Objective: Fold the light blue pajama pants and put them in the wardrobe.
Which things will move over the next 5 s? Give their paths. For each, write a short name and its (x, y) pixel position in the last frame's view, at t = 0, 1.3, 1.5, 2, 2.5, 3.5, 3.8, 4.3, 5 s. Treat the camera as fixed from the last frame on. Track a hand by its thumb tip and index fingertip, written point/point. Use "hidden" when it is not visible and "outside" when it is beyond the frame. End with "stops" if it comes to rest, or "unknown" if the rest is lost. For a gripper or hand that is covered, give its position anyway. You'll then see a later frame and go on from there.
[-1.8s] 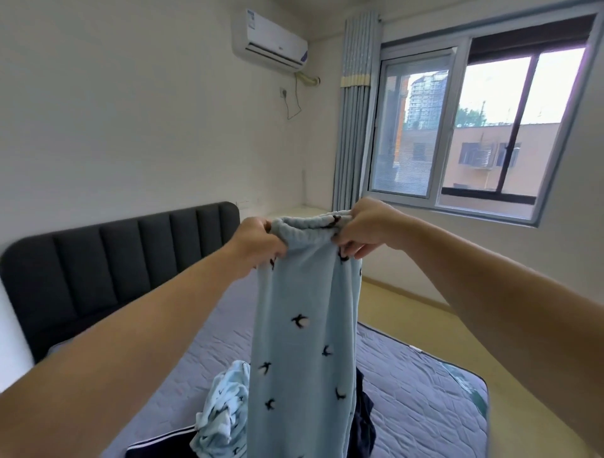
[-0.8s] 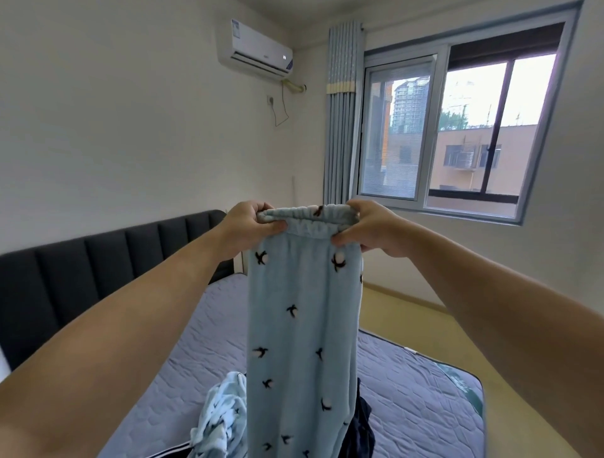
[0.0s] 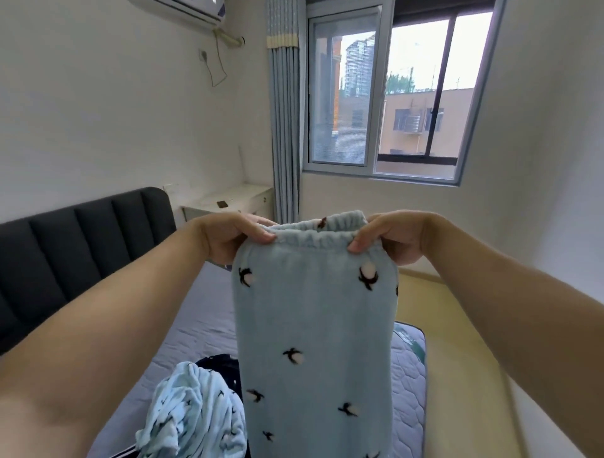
light blue pajama pants: (316, 368) (364, 368) outside outside outside outside outside outside outside
left hand: (274, 244)/(296, 245) (327, 350)/(336, 330) outside/(311, 456) outside outside outside (324, 456)/(328, 453) (330, 457)/(333, 454) outside
right hand: (351, 260)/(329, 260) (403, 358)/(400, 352) outside outside outside outside outside outside outside

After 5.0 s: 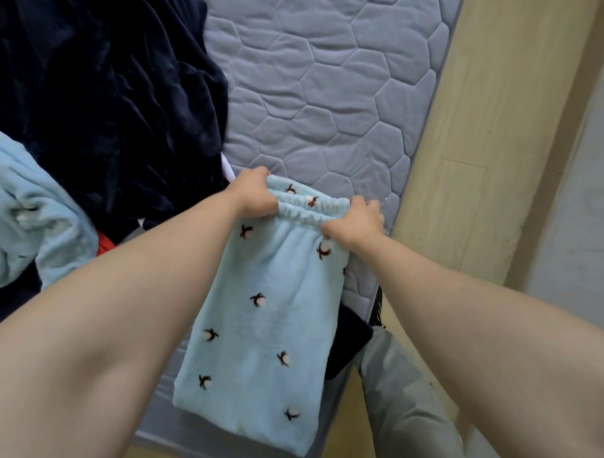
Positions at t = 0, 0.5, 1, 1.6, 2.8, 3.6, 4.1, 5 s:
light blue pajama pants: (269, 316) (264, 326) (264, 321) (264, 303) (263, 309) (247, 325) (167, 425) (155, 402)
left hand: (267, 206)/(270, 189) (271, 240)/(275, 202) (254, 194)/(275, 189) (263, 175)/(265, 181) (248, 162)/(258, 164) (238, 314)/(189, 317) (153, 434)/(163, 429) (245, 380)/(184, 349)
right hand: (325, 226)/(344, 208) (301, 244)/(307, 187) (291, 245)/(284, 201) (285, 225)/(280, 175) (282, 231)/(293, 213) (187, 285)/(223, 248) outside/(89, 437) (118, 432)/(128, 391)

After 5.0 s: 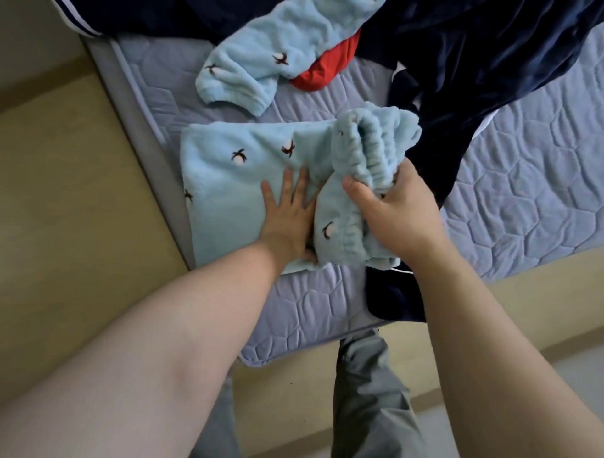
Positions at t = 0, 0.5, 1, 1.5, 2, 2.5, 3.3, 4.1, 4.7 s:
light blue pajama pants: (297, 189) (223, 173) (212, 195) (230, 197) (239, 197) (117, 226) hidden hidden hidden
left hand: (326, 252)/(318, 181) (230, 223)/(244, 216) (212, 190)/(192, 185) (208, 185)/(186, 184) (219, 187)/(196, 194) (103, 209)/(142, 226) unknown
right hand: (349, 176)/(372, 160) (203, 187)/(253, 136) (221, 169)/(233, 153) (229, 183)/(251, 149) (284, 168)/(294, 187) (162, 164)/(221, 189) unknown

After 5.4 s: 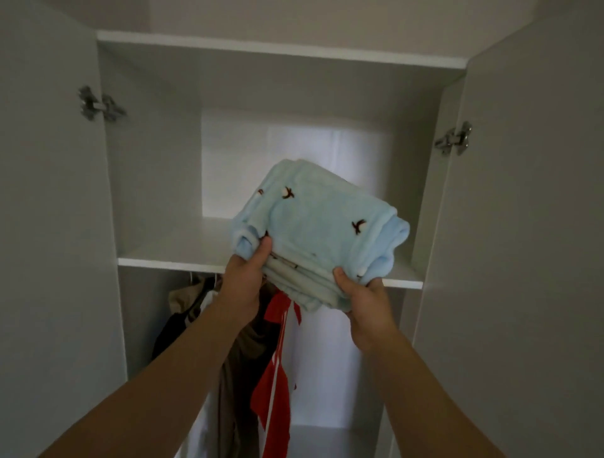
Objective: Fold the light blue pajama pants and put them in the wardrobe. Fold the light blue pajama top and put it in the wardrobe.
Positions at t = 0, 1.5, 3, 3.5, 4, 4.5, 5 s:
light blue pajama pants: (316, 231) (325, 210) (323, 211) (323, 211) hidden hidden hidden
left hand: (270, 239)/(271, 235) (321, 234)/(324, 199) (332, 245)/(325, 243) (379, 347)/(383, 347) outside unknown
right hand: (332, 270)/(346, 259) (324, 230)/(332, 203) (353, 230)/(349, 228) (391, 354)/(388, 352) unknown

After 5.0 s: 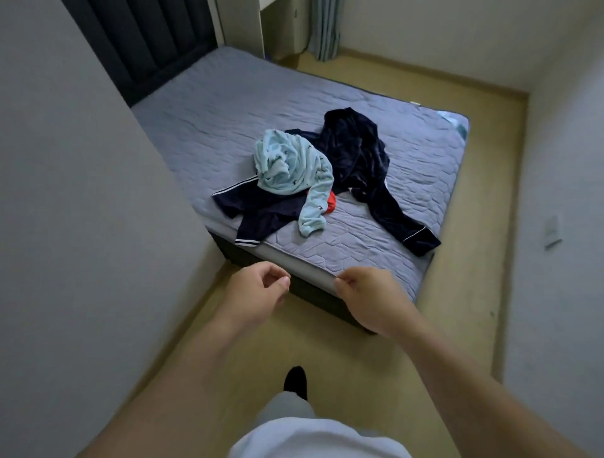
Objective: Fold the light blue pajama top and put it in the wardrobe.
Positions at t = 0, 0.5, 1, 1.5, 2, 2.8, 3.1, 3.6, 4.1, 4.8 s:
light blue pajama top: (293, 168) (293, 168) (293, 168) (294, 173) (283, 142) (291, 151) (305, 130) (319, 152) (350, 149) (339, 134)
left hand: (286, 281)/(288, 284) (297, 198)/(299, 199) (289, 202)/(292, 202) (277, 215)/(279, 215) (274, 157)/(278, 163) (276, 63)/(280, 62) outside (286, 86)/(272, 56) (343, 15)/(343, 9) outside
right hand: (337, 278)/(337, 291) (334, 203)/(336, 213) (310, 211)/(310, 213) (305, 211)/(304, 215) (298, 143)/(299, 148) (299, 132)/(304, 137) (304, 126)/(322, 118) (343, 15)/(343, 36) outside/(352, 20) (339, 109)/(335, 99)

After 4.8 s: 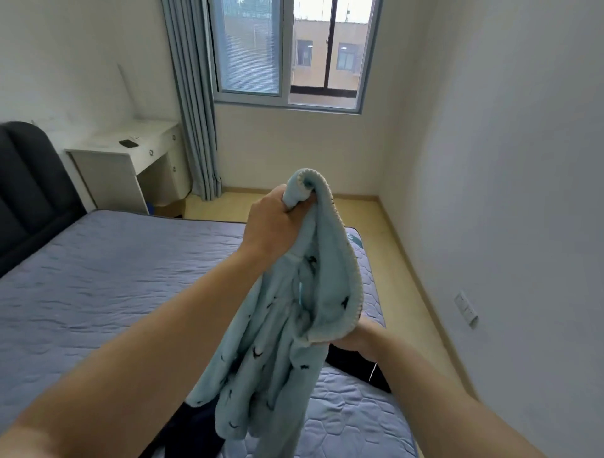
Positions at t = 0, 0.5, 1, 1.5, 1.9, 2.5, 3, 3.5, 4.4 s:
light blue pajama top: (288, 326) (286, 320) (326, 326) (317, 344) (315, 340) (313, 319) (312, 324) (307, 399) (281, 358)
left hand: (309, 193)/(305, 205) (241, 208)/(236, 225) (285, 277)/(276, 270) (242, 274)/(239, 268) (222, 263)/(238, 249) (225, 244)/(228, 249) (224, 264)/(215, 267) (228, 352)/(209, 368) (249, 320)/(238, 310)
right hand: (308, 342)/(300, 332) (333, 270)/(350, 262) (357, 256)/(381, 259) (370, 277)/(394, 288) (404, 279)/(418, 280) (412, 271)/(414, 276) (403, 274)/(422, 273) (369, 359)/(387, 377) (320, 315)/(330, 310)

